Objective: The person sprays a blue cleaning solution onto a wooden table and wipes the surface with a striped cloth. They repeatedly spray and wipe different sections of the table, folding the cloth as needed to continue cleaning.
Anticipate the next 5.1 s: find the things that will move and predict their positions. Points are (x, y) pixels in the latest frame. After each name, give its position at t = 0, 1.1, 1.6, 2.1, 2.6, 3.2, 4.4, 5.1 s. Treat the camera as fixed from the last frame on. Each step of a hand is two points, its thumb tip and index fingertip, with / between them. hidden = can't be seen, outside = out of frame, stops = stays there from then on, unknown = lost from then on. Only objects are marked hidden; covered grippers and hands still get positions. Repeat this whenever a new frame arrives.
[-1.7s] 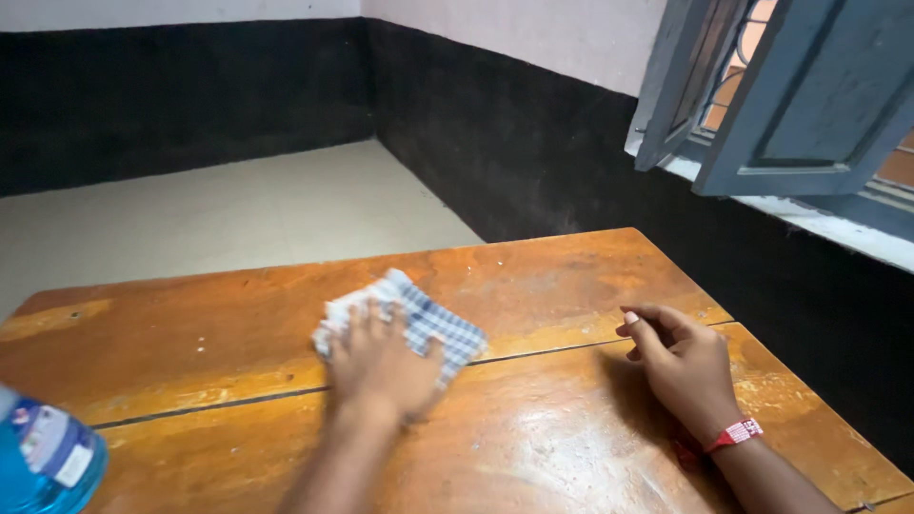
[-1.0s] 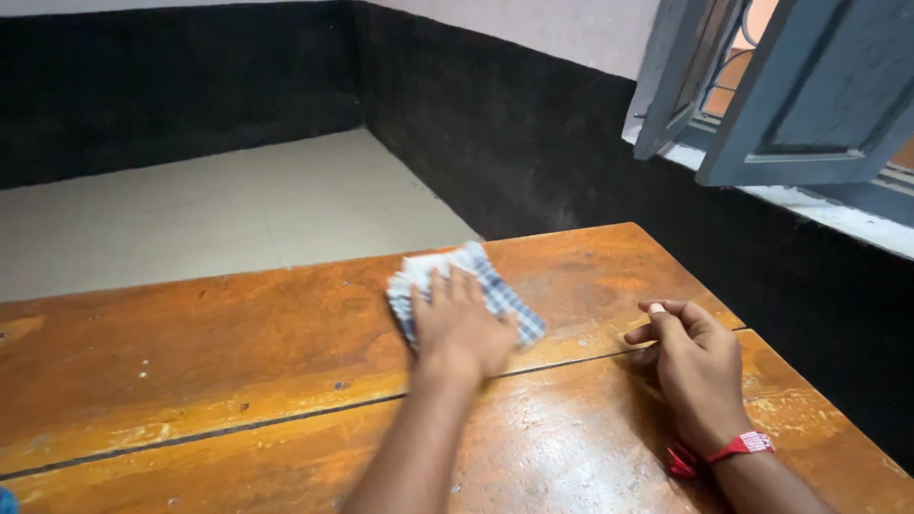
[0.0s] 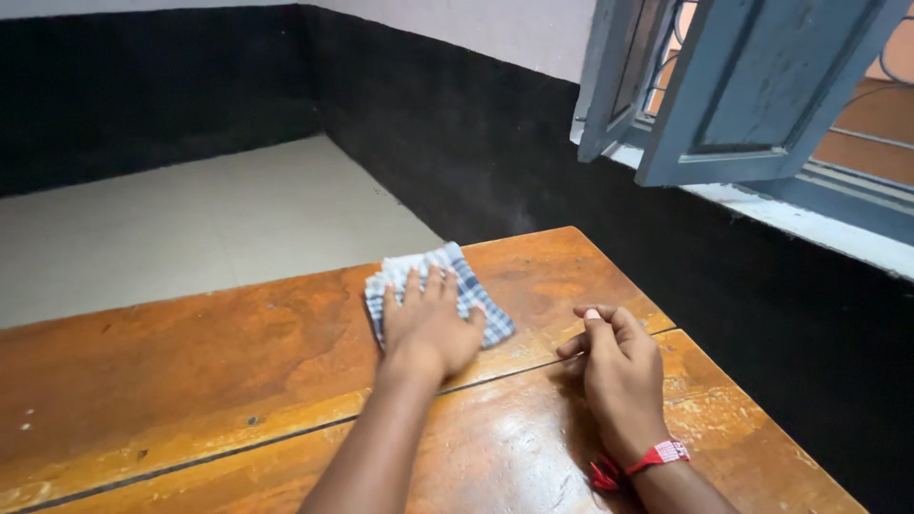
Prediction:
blue and white checked cloth: (440, 300) (479, 270) (279, 322) (423, 270) (512, 342) (529, 267) (534, 251) (322, 407)
left hand: (479, 307)/(449, 266) (518, 276)/(489, 242) (340, 312)/(306, 282) (471, 267)/(441, 238) (565, 363)/(542, 306) (576, 278)/(550, 240) (579, 263)/(558, 229) (353, 360)/(307, 357)
right hand: (593, 314)/(572, 314) (609, 306)/(588, 296) (603, 309)/(580, 304) (606, 301)/(582, 299) (621, 303)/(595, 304) (618, 293)/(592, 304) (647, 292)/(616, 288) (628, 295)/(594, 298)

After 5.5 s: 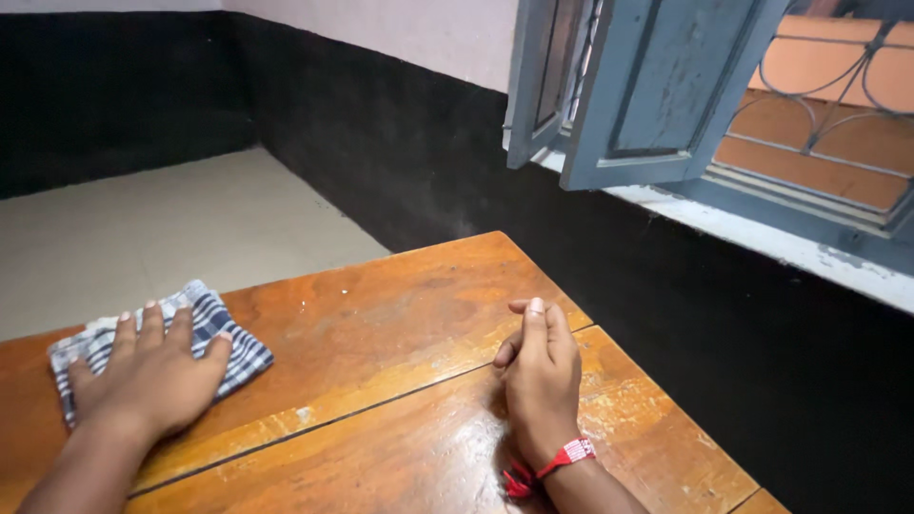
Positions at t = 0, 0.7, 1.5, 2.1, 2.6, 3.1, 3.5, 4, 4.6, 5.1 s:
blue and white checked cloth: (160, 354) (309, 426) (340, 346) (387, 402) (384, 299) (398, 336) (430, 378) (439, 296) (47, 388) (192, 338)
left hand: (228, 343)/(183, 313) (372, 425)/(331, 369) (397, 346)/(367, 298) (444, 403)/(410, 337) (435, 294)/(405, 256) (450, 338)/(424, 291) (485, 388)/(465, 324) (490, 300)/(466, 257) (131, 365)/(92, 337) (257, 324)/(221, 290)

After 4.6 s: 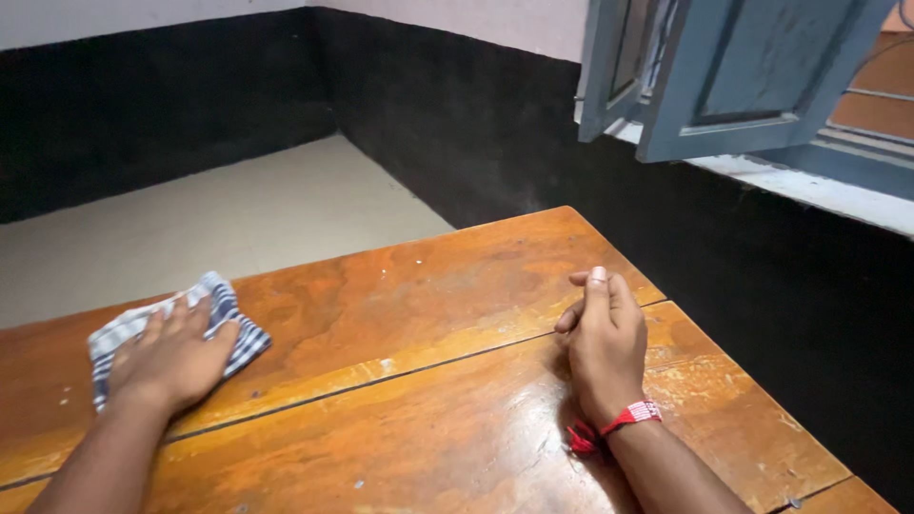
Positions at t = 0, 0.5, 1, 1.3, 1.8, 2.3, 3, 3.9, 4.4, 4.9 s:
blue and white checked cloth: (177, 340) (284, 304) (468, 359) (494, 452) (491, 466) (470, 493) (648, 335) (728, 401) outside (646, 444)
left hand: (238, 323)/(208, 300) (337, 292)/(306, 262) (521, 368)/(495, 311) (532, 494)/(520, 426) (288, 341)/(297, 331) (276, 338)/(291, 342) (273, 342)/(284, 375) (291, 344)/(283, 390) (293, 341)/(281, 393) (300, 339)/(287, 387)
right hand: (599, 271)/(571, 283) (592, 269)/(565, 281) (599, 270)/(572, 284) (596, 270)/(572, 285) (548, 284)/(549, 304) (381, 460)/(411, 385) (580, 310)/(603, 264) (646, 356)/(655, 306) (489, 503)/(480, 473) (560, 420)/(581, 348)

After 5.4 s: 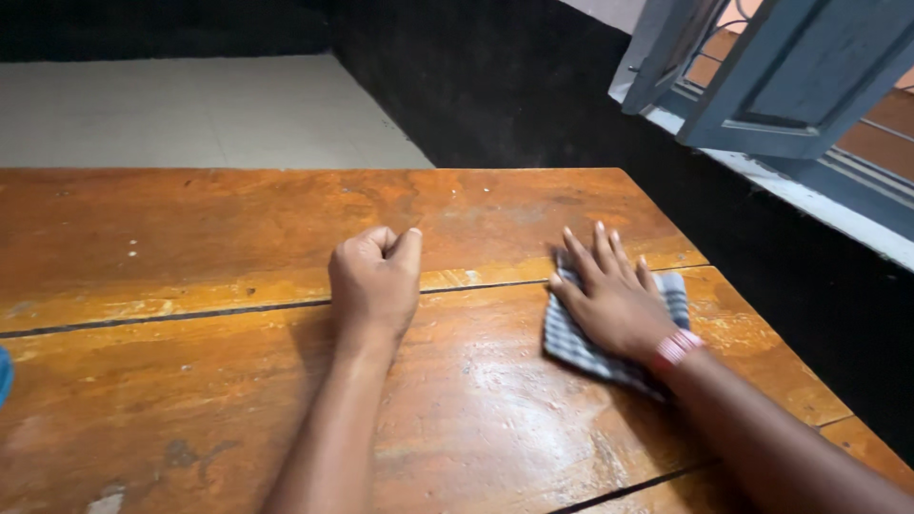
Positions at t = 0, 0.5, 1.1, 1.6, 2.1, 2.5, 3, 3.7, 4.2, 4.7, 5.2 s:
blue and white checked cloth: (614, 323) (520, 418) (533, 387) (515, 350) (568, 427) (520, 270) (464, 315) (616, 222) (630, 278) (459, 466) (745, 430)
left hand: (410, 233)/(396, 275) (404, 232)/(392, 272) (405, 230)/(393, 271) (409, 233)/(396, 272) (404, 235)/(392, 275) (409, 234)/(400, 272) (407, 236)/(405, 272) (409, 239)/(396, 281) (407, 237)/(395, 273) (343, 314)/(341, 348) (30, 338)/outside
right hand: (552, 277)/(568, 230) (430, 454)/(447, 312) (452, 394)/(474, 258) (436, 340)/(477, 241) (500, 449)/(482, 357) (457, 248)/(463, 205) (401, 291)/(386, 252) (576, 193)/(583, 170) (579, 257)/(587, 219) (367, 485)/(370, 384) (689, 401)/(691, 342)

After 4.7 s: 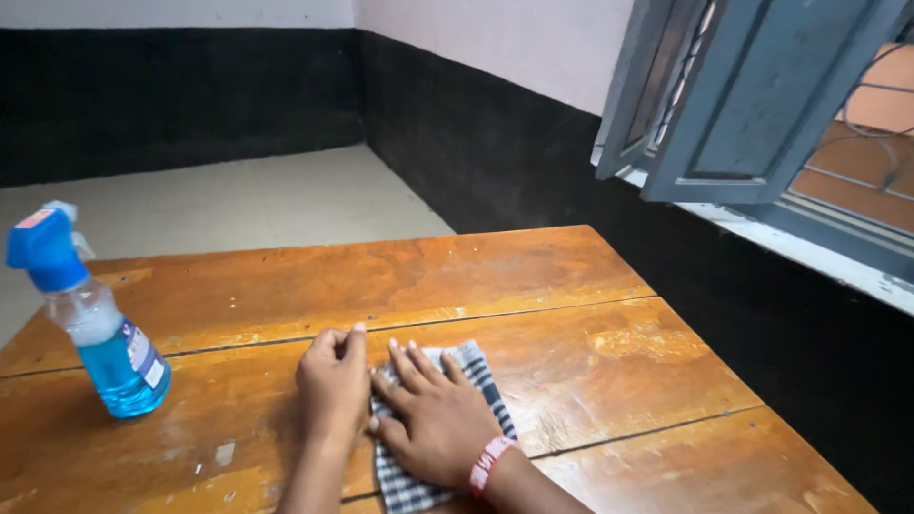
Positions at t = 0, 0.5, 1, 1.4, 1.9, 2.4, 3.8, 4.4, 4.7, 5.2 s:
blue and white checked cloth: (437, 425) (663, 408) (687, 458) (741, 435) (744, 432) hidden (743, 440) outside outside (654, 461)
blue spray bottle: (97, 323) (97, 323) (91, 315) (163, 323) (380, 376) (500, 454) (140, 409) (143, 377) (129, 364) (83, 360)
left hand: (359, 328)/(358, 353) (207, 328)/(170, 316) (166, 314)/(39, 287) (193, 332)/(145, 282) (426, 400)/(459, 363) (529, 498)/(575, 479) (201, 413)/(216, 388) (191, 347)/(199, 293) (167, 336)/(162, 285) (127, 341)/(56, 327)
right hand: (373, 424)/(376, 369) (604, 380)/(613, 341) (622, 449)/(609, 389) (674, 408)/(675, 363) (689, 398)/(681, 362) unknown

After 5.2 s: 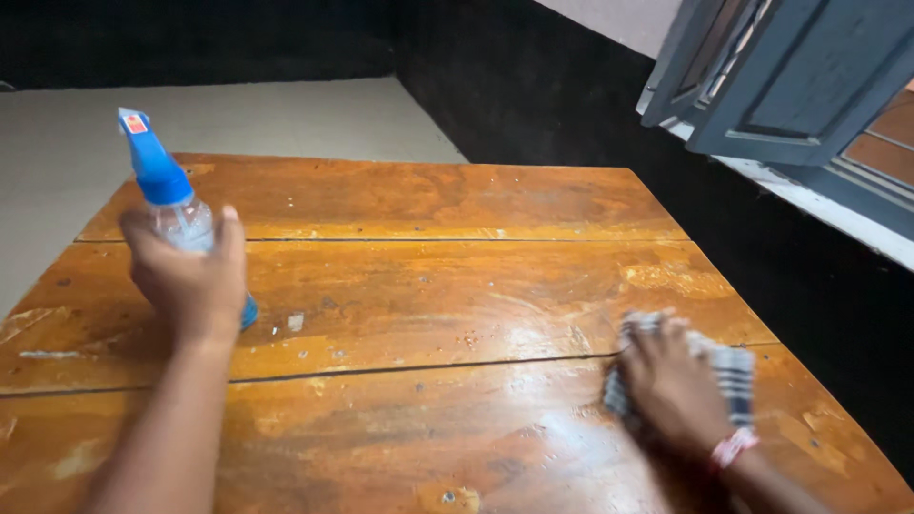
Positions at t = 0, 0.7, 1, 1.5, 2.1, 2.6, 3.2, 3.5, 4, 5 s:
blue and white checked cloth: (681, 383) (467, 320) (477, 225) (349, 315) (563, 272) (374, 384) (647, 321) (466, 416) (755, 386) (383, 387)
blue spray bottle: (187, 231) (195, 224) (214, 215) (203, 211) (204, 197) (205, 199) (200, 194) (200, 193) (199, 205) (176, 207)
left hand: (221, 220)/(163, 199) (235, 226)/(185, 227) (250, 220)/(206, 224) (244, 215)/(196, 212) (247, 211)/(196, 222) (248, 213)/(205, 225) (241, 207)/(209, 224) (245, 210)/(222, 216) (237, 217)/(211, 219) (227, 222)/(167, 202)
right hand: (624, 352)/(631, 311) (416, 320)/(396, 285) (433, 206)/(431, 185) (286, 323)/(275, 279) (507, 246)/(527, 218) (296, 434)/(271, 390) (580, 303)/(594, 270) (382, 456)/(368, 407) (696, 353)/(701, 312) (339, 442)/(307, 394)

